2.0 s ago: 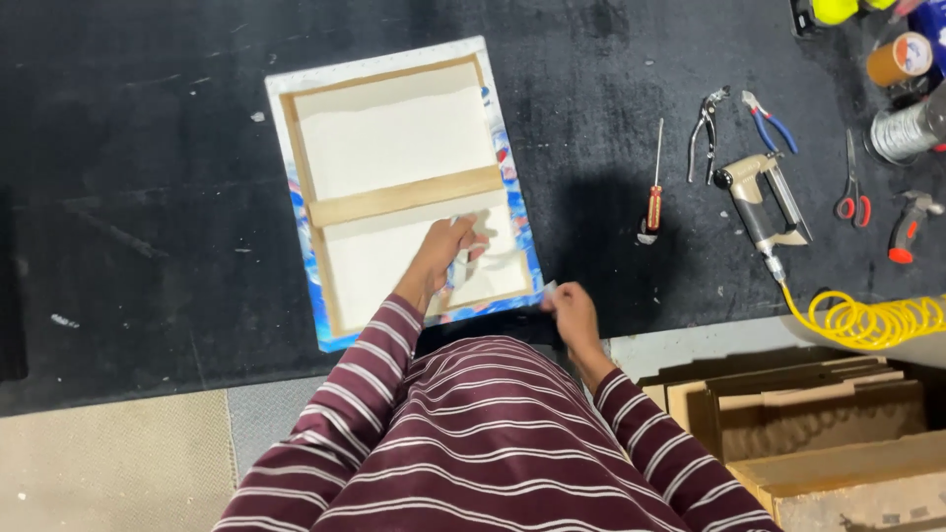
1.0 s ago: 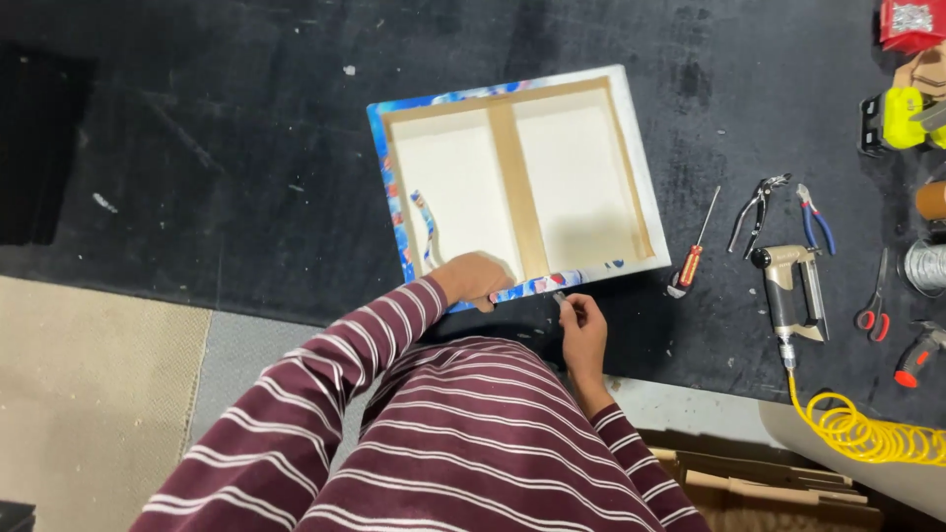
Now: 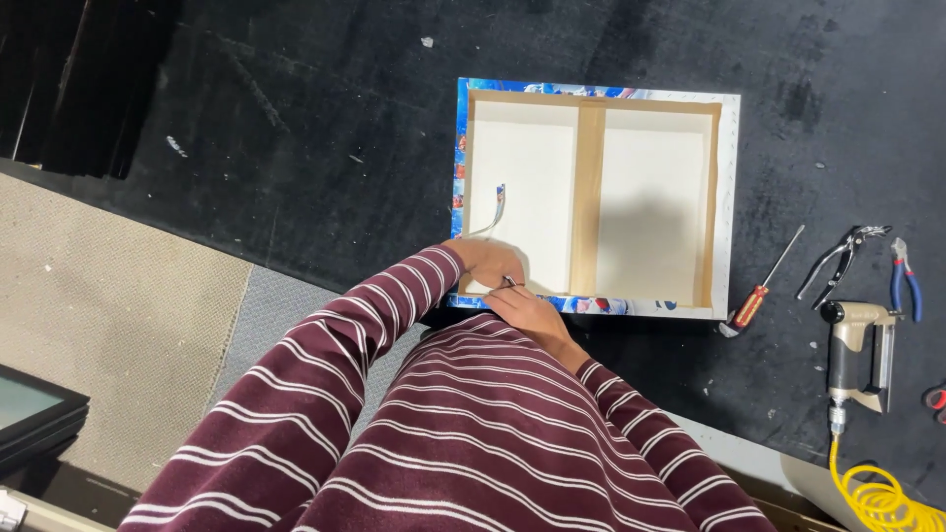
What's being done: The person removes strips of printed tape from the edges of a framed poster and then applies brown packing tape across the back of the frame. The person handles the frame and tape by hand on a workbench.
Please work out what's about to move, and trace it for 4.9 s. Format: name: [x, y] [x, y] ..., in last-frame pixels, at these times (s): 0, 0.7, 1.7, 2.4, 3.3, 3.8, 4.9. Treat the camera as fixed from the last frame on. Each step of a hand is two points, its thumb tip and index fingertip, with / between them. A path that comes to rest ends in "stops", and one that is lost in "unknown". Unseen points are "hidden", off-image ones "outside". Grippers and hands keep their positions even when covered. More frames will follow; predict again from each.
bunch of blue and white printed strips: [492, 222] [492, 223] [505, 269] [512, 270] [517, 254] [523, 249] [548, 261]
left hand: [506, 286]/[521, 295] [501, 286]/[518, 295] [507, 275]/[503, 279] [507, 269]/[507, 273] [519, 257]/[502, 259] [520, 246]/[505, 250] [668, 304]/[666, 307]
right hand: [488, 313]/[488, 302] [497, 304]/[498, 304] [556, 308]/[554, 306] [588, 307]/[583, 309] [617, 306]/[603, 309] [653, 308]/[639, 304] [678, 313]/[679, 307]

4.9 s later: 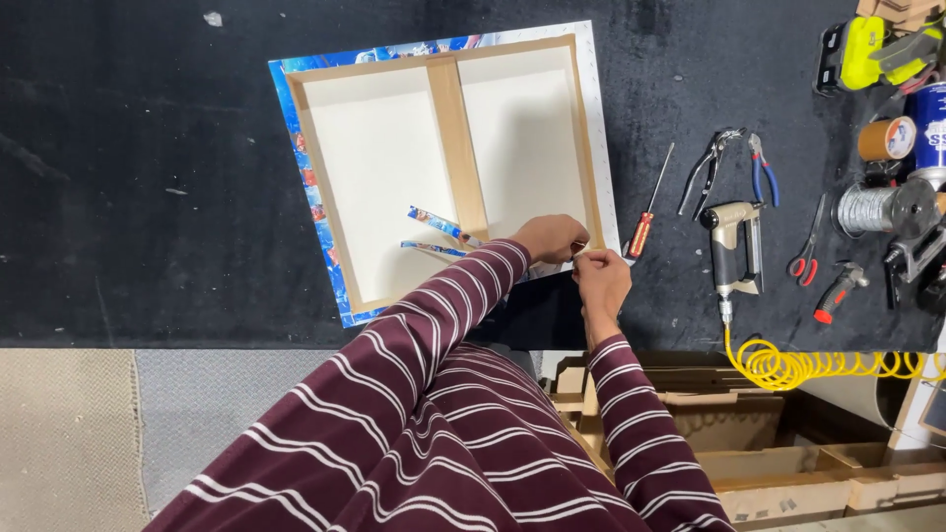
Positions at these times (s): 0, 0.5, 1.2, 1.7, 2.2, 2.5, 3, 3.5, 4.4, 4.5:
canvas print on wooden frame: [452, 166] [454, 165] [454, 165] [454, 165] [454, 165] [454, 165] [348, 134] [311, 108] [458, 145] [458, 145]
bunch of blue and white printed strips: [446, 238] [449, 239] [520, 240] [506, 231] [511, 198] [443, 203] [343, 244] [339, 251] [445, 283] [449, 284]
small razor blade: hidden hidden hidden hidden hidden [599, 253] [498, 296] [534, 269] [526, 276] [524, 272]
left hand: [571, 253]/[570, 256] [576, 249]/[571, 252] [550, 200]/[548, 204] [536, 182]/[536, 185] [534, 129]/[534, 135] [476, 125]/[484, 127] [461, 221]/[449, 216] [423, 220]/[425, 194] [510, 275]/[500, 266] [513, 271]/[503, 265]
right hand: [581, 263]/[580, 256] [572, 265]/[572, 260] [507, 285]/[503, 280] [498, 285]/[498, 282] [472, 284]/[471, 287] [599, 259]/[595, 260] [502, 302]/[496, 305] [539, 276]/[534, 277] [529, 288]/[528, 274] [527, 286]/[525, 271]

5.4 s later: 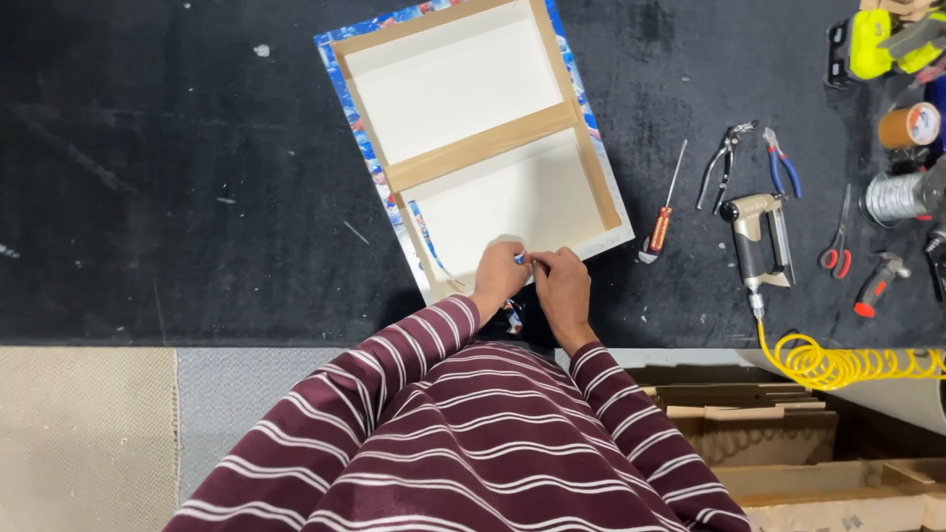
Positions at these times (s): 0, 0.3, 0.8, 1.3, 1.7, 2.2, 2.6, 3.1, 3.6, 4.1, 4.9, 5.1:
canvas print on wooden frame: [477, 146] [480, 145] [489, 145] [503, 128] stops
bunch of blue and white printed strips: [488, 290] [499, 285] [544, 274] [542, 277] [544, 280] [527, 278] [512, 254] [502, 240] [471, 283] [483, 290] stops
small razor blade: [532, 257] [549, 256] hidden hidden hidden hidden hidden hidden hidden [520, 296] stops
left hand: [528, 263]/[525, 263] [540, 261]/[537, 261] [572, 247]/[574, 246] [576, 250]/[573, 243] [578, 249]/[577, 245] [557, 230]/[556, 226] [542, 192]/[543, 189] [524, 181]/[530, 175] [506, 290]/[503, 284] [514, 287]/[511, 284] [519, 286]/[519, 282] [521, 289]/[520, 283]
right hand: [536, 263]/[532, 259] [552, 261]/[546, 256] [585, 248]/[585, 243] [582, 252]/[585, 248] [581, 257]/[580, 251] [550, 271]/[549, 265] [529, 285]/[528, 279] [527, 291]/[527, 281] [526, 293]/[528, 275] [521, 299]/[529, 275] [517, 301]/[524, 277] [515, 307]/[521, 283]

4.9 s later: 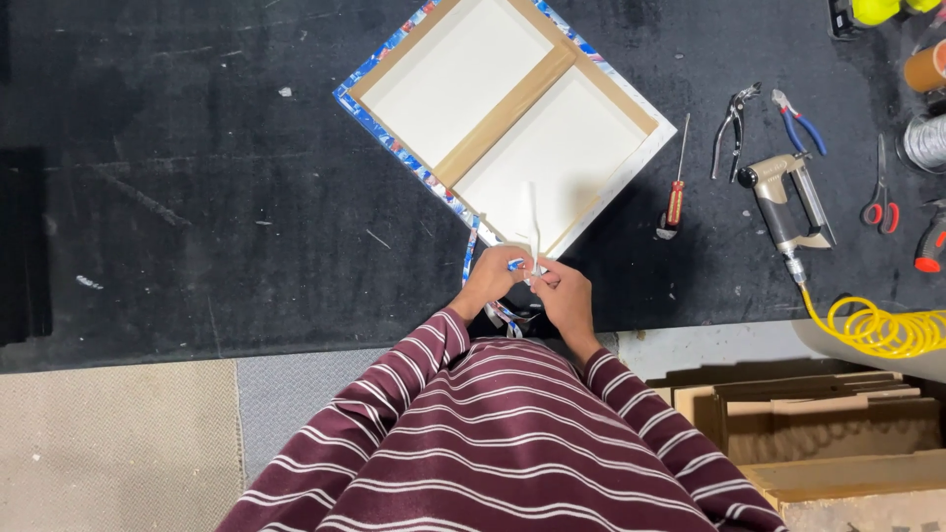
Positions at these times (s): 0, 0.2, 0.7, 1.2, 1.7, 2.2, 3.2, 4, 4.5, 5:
canvas print on wooden frame: [504, 115] [504, 115] [504, 115] [504, 115] [504, 115] [504, 115] [478, 139] [484, 148] [479, 156] [479, 156]
bunch of blue and white printed strips: [501, 278] [499, 274] [500, 276] [497, 278] [497, 278] [495, 269] [460, 306] [482, 283] [460, 291] [460, 285]
small razor blade: [532, 278] [534, 279] [536, 283] [543, 277] [567, 290] [591, 302] [552, 262] hidden hidden hidden
left hand: [534, 270]/[533, 266] [536, 272]/[534, 267] [536, 269]/[534, 265] [537, 269]/[534, 265] [527, 252]/[528, 249] [513, 229]/[510, 223] [453, 294]/[459, 277] [521, 257]/[532, 257] [514, 270]/[512, 273] [518, 266]/[520, 266]
right hand: [532, 283]/[537, 260] [530, 289]/[534, 265] [533, 294]/[537, 270] [543, 286]/[547, 264] [526, 302]/[521, 285] [598, 310]/[592, 294] [558, 265]/[552, 256] [514, 273]/[504, 274] [506, 285]/[502, 285] [559, 278]/[547, 279]

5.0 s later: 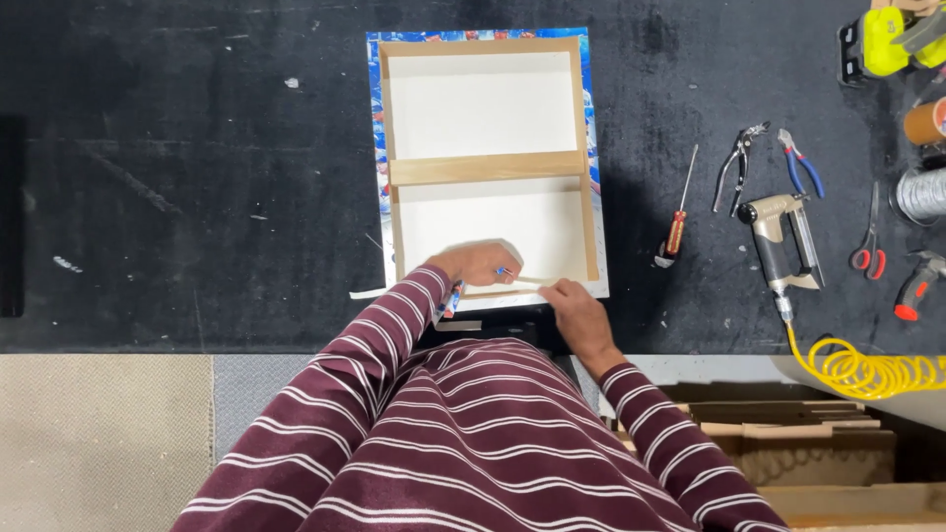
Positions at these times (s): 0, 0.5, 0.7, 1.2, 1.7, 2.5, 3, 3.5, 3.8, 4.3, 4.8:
bunch of blue and white printed strips: [454, 296] [455, 292] [476, 288] [513, 271] [519, 276] [551, 302] [553, 303] [553, 300] [557, 297] [551, 272] [730, 308]
small razor blade: hidden [605, 289] [624, 294] [619, 295] [613, 295] [610, 296] [607, 293] [603, 296] [598, 298] [667, 300] hidden
left hand: [514, 282]/[516, 282] [509, 271]/[507, 271] [529, 245]/[532, 244] [599, 289]/[608, 285] [599, 283]/[602, 278] [598, 287]/[613, 269] [598, 293]/[609, 276] [601, 289]/[602, 279] [607, 288]/[598, 277] [592, 225]/[593, 232] [778, 247]/[777, 264]
right hand: [555, 298]/[542, 298] [612, 294]/[601, 290] [627, 304]/[631, 296] [612, 301]/[625, 290] [603, 303]/[613, 292] [603, 306]/[611, 292] [602, 301]/[609, 288] [598, 302]/[605, 289] [593, 302]/[602, 293] [660, 306]/[672, 297] [752, 254]/[791, 240]

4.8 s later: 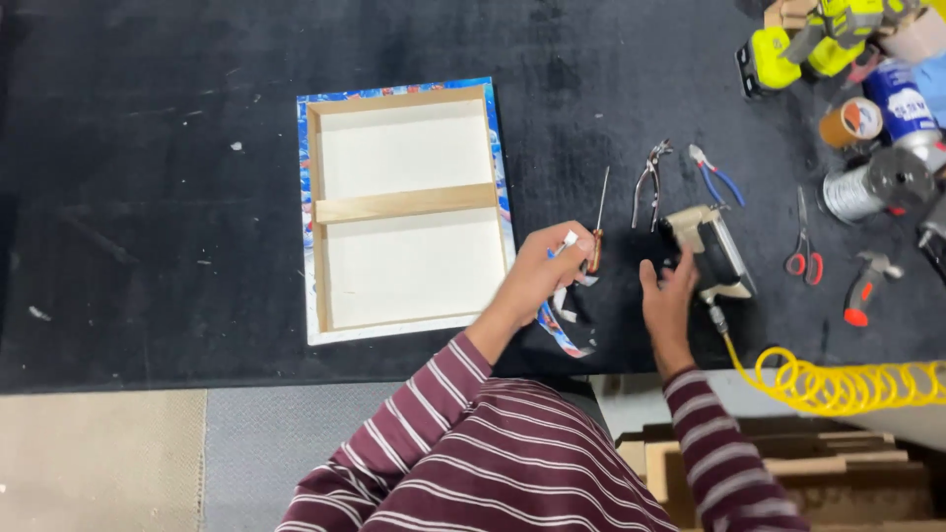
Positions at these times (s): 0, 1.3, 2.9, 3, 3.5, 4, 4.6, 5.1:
bunch of blue and white printed strips: [559, 303] outside hidden hidden hidden hidden hidden hidden
roll of brown packing tape: [850, 123] [850, 123] [850, 123] [850, 123] [850, 123] [850, 123] [861, 117] [603, 213]
left hand: [590, 241]/[595, 257] [858, 305]/[870, 308] [831, 311]/[841, 306] [832, 314]/[841, 310] outside outside [649, 253]/[656, 245] [419, 189]/[417, 174]
right hand: [645, 262]/[684, 246] outside outside outside [881, 272]/[878, 261] [835, 209]/[828, 199] [828, 136]/[824, 129] [612, 244]/[599, 248]

